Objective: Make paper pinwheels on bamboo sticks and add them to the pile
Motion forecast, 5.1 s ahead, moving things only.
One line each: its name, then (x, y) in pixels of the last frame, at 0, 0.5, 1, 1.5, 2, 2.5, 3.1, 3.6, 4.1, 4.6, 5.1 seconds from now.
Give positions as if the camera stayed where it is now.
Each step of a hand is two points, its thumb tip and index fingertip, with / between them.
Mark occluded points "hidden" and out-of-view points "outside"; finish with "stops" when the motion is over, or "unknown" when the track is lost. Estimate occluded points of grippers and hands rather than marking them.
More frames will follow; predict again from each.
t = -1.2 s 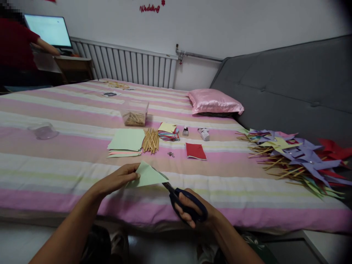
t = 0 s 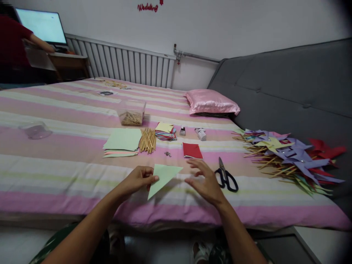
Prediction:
light green pinwheel paper: (162, 176) (163, 183) (161, 180) (162, 174) (162, 176) (170, 175) (171, 173) (172, 171) (170, 172) (167, 179) (163, 173)
left hand: (162, 179)/(158, 184) (162, 179)/(164, 183) (158, 170)/(163, 174) (153, 164)/(163, 161) (153, 166)/(163, 161) (167, 187)/(166, 162) (169, 188)/(168, 164) (167, 184)/(169, 165) (156, 186)/(167, 166) (160, 171)/(163, 173) (158, 168)/(162, 171)
right hand: (189, 176)/(189, 162) (171, 191)/(169, 179) (170, 189)/(169, 176) (171, 179)/(169, 173) (175, 173)/(171, 174) (180, 168)/(176, 173) (180, 168)/(177, 169) (179, 169)/(176, 168) (175, 171)/(174, 171) (168, 185)/(172, 173) (173, 179)/(175, 170)

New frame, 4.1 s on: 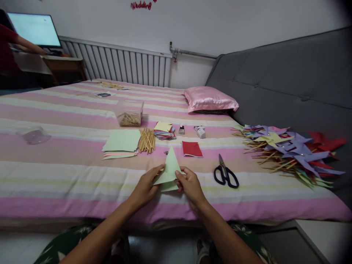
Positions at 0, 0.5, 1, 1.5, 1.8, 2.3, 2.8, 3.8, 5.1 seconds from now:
light green pinwheel paper: (169, 172) (167, 178) (163, 173) (162, 175) (163, 173) (158, 166) (163, 168) (164, 186) (165, 182)
left hand: (156, 186)/(166, 166) (159, 171)/(162, 172) (157, 168)/(161, 171) (156, 169)/(161, 169) (153, 168)/(159, 168) (147, 163)/(151, 159) (152, 166)/(158, 161) (160, 175)/(165, 177) (166, 180)/(162, 173)
right hand: (174, 170)/(173, 171) (167, 184)/(171, 172) (173, 178)/(175, 169) (173, 181)/(173, 172) (176, 177)/(177, 170) (181, 169)/(184, 155) (172, 184)/(167, 179) (174, 181)/(178, 185) (171, 181)/(180, 158)

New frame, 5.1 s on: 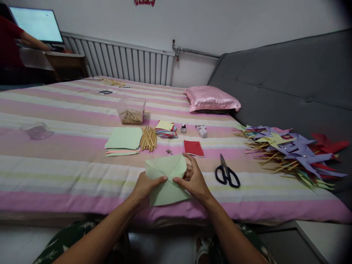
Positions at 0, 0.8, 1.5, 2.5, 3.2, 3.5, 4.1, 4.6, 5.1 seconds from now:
light green pinwheel paper: (167, 180) (166, 179) (154, 169) (158, 167) stops
left hand: (169, 178)/(165, 170) (167, 176)/(162, 168) (155, 167)/(153, 163) (159, 168)/(155, 161) (161, 171)/(157, 166) (162, 172)/(157, 168) (163, 172)/(158, 168) stops
right hand: (174, 178)/(182, 156) (180, 166)/(183, 158) (167, 189)/(157, 178) (164, 177)/(166, 181) (164, 175)/(167, 179) stops

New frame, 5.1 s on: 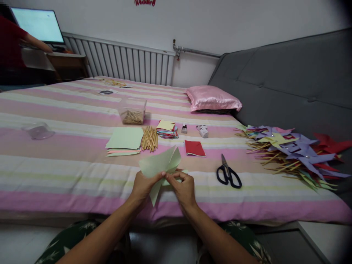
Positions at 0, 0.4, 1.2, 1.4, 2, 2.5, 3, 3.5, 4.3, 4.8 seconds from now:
light green pinwheel paper: (162, 166) (162, 167) (159, 166) (161, 166) (166, 173) (170, 189) (168, 201) (168, 184) (166, 176) (163, 173)
left hand: (165, 172)/(161, 166) (165, 173)/(161, 167) (159, 166)/(153, 159) (160, 167)/(154, 162) (168, 175)/(163, 170) (158, 168)/(162, 168) (172, 199)/(173, 193) (169, 180)/(166, 178) (166, 173)/(166, 168) (164, 171)/(161, 169)
right hand: (165, 173)/(167, 179) (165, 174)/(167, 180) (167, 174)/(176, 164) (171, 171)/(173, 164) (168, 180)/(168, 171) (178, 193)/(172, 181) (175, 204)/(167, 189) (178, 177)/(181, 163) (173, 172)/(173, 171) (188, 161)/(191, 156)

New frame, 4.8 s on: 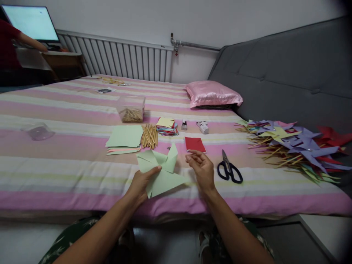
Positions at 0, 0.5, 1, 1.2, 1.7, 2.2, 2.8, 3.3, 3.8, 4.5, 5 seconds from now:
light green pinwheel paper: (163, 170) (155, 167) (156, 166) (157, 164) (160, 163) (162, 163) (161, 165) (164, 167) (169, 172) (169, 206) (171, 200)
left hand: (164, 168)/(161, 166) (158, 163)/(155, 163) (158, 163)/(155, 164) (159, 164)/(157, 163) (161, 164)/(158, 161) (163, 166)/(160, 163) (161, 164)/(157, 160) (163, 168)/(159, 167) (170, 173)/(166, 172) (170, 192)/(169, 197) (171, 198)/(165, 201)
right hand: (188, 157)/(191, 152) (162, 186)/(154, 177) (157, 181)/(158, 181) (161, 174)/(161, 176) (165, 169)/(167, 174) (166, 168)/(168, 174) (166, 170)/(173, 171) (172, 170)/(173, 165) (171, 175)/(171, 170) (173, 203)/(167, 192) (174, 198)/(170, 182)

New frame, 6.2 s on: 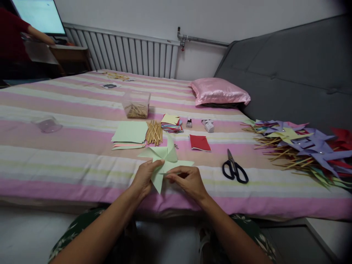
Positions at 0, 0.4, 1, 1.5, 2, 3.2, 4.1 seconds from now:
light green pinwheel paper: (165, 162) (166, 159) (168, 160) (168, 160) (172, 166) (156, 158) (148, 154)
left hand: (165, 161)/(165, 161) (166, 161)/(165, 164) (169, 163)/(167, 167) (171, 164)/(168, 168) (171, 168)/(171, 167) (156, 158)/(149, 164) (148, 154)/(143, 162)
right hand: (168, 175)/(167, 174) (172, 166)/(172, 171) (173, 164)/(173, 171) (173, 164)/(174, 171) (181, 165)/(186, 153) (183, 155)/(183, 147) (178, 152)/(173, 151)

